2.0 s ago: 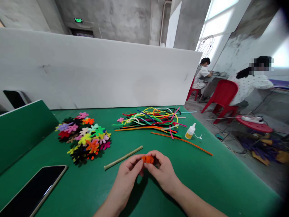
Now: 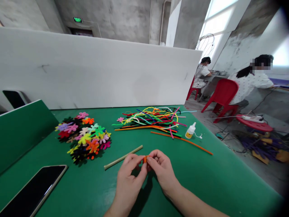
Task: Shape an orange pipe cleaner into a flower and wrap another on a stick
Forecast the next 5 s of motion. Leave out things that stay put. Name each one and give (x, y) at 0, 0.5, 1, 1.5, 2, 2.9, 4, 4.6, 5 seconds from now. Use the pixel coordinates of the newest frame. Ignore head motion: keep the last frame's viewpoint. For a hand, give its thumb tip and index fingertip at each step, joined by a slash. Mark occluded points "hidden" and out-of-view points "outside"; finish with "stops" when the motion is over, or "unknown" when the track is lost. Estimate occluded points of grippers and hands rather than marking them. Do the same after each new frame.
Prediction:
left hand: (146, 164)/(149, 159) (147, 163)/(148, 160) (147, 161)/(146, 171) (147, 159)/(149, 165) (147, 161)/(147, 154) (144, 158)/(146, 157) (145, 159)/(145, 165) (143, 156)/(144, 160) (145, 160)/(143, 161)
right hand: (147, 157)/(150, 160) (148, 159)/(149, 161) (150, 160)/(148, 161) (147, 155)/(151, 157) (147, 156)/(148, 155) (149, 158)/(145, 154) (147, 158)/(147, 157) (146, 157)/(146, 156) (147, 162)/(143, 161)

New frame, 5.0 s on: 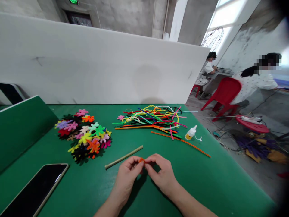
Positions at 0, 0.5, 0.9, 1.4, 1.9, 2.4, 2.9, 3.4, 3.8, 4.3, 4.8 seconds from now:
left hand: (146, 163)/(144, 164) (145, 161)/(145, 164) (143, 161)/(143, 164) (147, 161)/(150, 159) (149, 161)/(152, 160) (148, 162)/(149, 163) (150, 166)/(151, 164) (146, 160)/(148, 164) (144, 158)/(146, 164) stops
right hand: (148, 165)/(144, 164) (147, 161)/(147, 158) (146, 160)/(148, 158) (147, 161)/(147, 159) (149, 155)/(150, 155) (148, 159)/(148, 158) (149, 161)/(148, 157) (147, 159)/(149, 159) (145, 160)/(146, 162) (145, 161)/(145, 167) (144, 163)/(144, 169)

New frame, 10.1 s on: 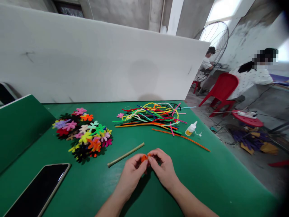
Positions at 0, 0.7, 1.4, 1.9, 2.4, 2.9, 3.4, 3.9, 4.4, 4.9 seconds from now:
orange pipe cleaner flower: (145, 159) (144, 160) (144, 161) (146, 163) (147, 166) (147, 168) (143, 167) (151, 165) (145, 164) (144, 164)
left hand: (149, 159)/(150, 164) (148, 162)/(150, 162) (148, 161)/(148, 165) (150, 162)/(149, 168) (152, 168)/(150, 174) (151, 172)/(149, 176) (146, 171)/(144, 175) (148, 167)/(151, 171) (148, 165)/(146, 169) (146, 168)/(148, 173)
right hand: (150, 158)/(148, 159) (150, 158)/(146, 159) (150, 158)/(147, 162) (149, 162)/(149, 163) (154, 167)/(155, 170) (153, 170)/(154, 174) (151, 171)/(151, 175) (152, 164)/(153, 166) (151, 167)/(146, 163) (150, 164)/(154, 170)

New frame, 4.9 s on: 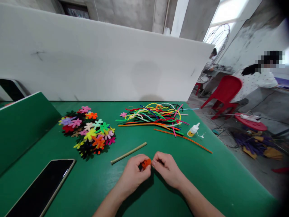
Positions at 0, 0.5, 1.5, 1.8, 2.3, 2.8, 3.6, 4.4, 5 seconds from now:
orange pipe cleaner flower: (146, 163) (144, 158) (143, 158) (145, 157) (143, 156) (145, 155) (148, 159) stops
left hand: (149, 166)/(150, 171) (148, 159)/(148, 164) (151, 159)/(148, 165) (150, 156)/(149, 162) (148, 156)/(146, 162) (149, 156)/(149, 158) (153, 161)/(153, 163) (152, 158)/(152, 164) (152, 158)/(152, 164)
right hand: (153, 162)/(156, 169) (154, 151)/(152, 159) (150, 156)/(150, 161) (150, 155)/(152, 159) (149, 157)/(152, 163) (151, 155)/(154, 161) (152, 158)/(152, 158) (151, 158)/(151, 159) (152, 158)/(152, 162)

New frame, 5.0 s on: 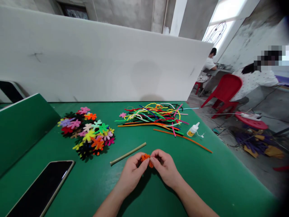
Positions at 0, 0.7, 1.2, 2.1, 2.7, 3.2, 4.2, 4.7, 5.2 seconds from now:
left hand: (151, 159)/(151, 165) (151, 158)/(151, 162) (152, 159)/(152, 162) (147, 157)/(150, 161) (151, 160)/(149, 161) (150, 159)/(147, 163) (151, 163)/(150, 168) (151, 166)/(149, 170) (148, 166)/(151, 168)
right hand: (151, 158)/(152, 162) (150, 160)/(151, 160) (151, 159)/(153, 160) (150, 159)/(152, 160) (151, 159)/(152, 159) (152, 157)/(150, 154) (152, 163)/(150, 167) (151, 164)/(151, 168) (153, 161)/(153, 166)

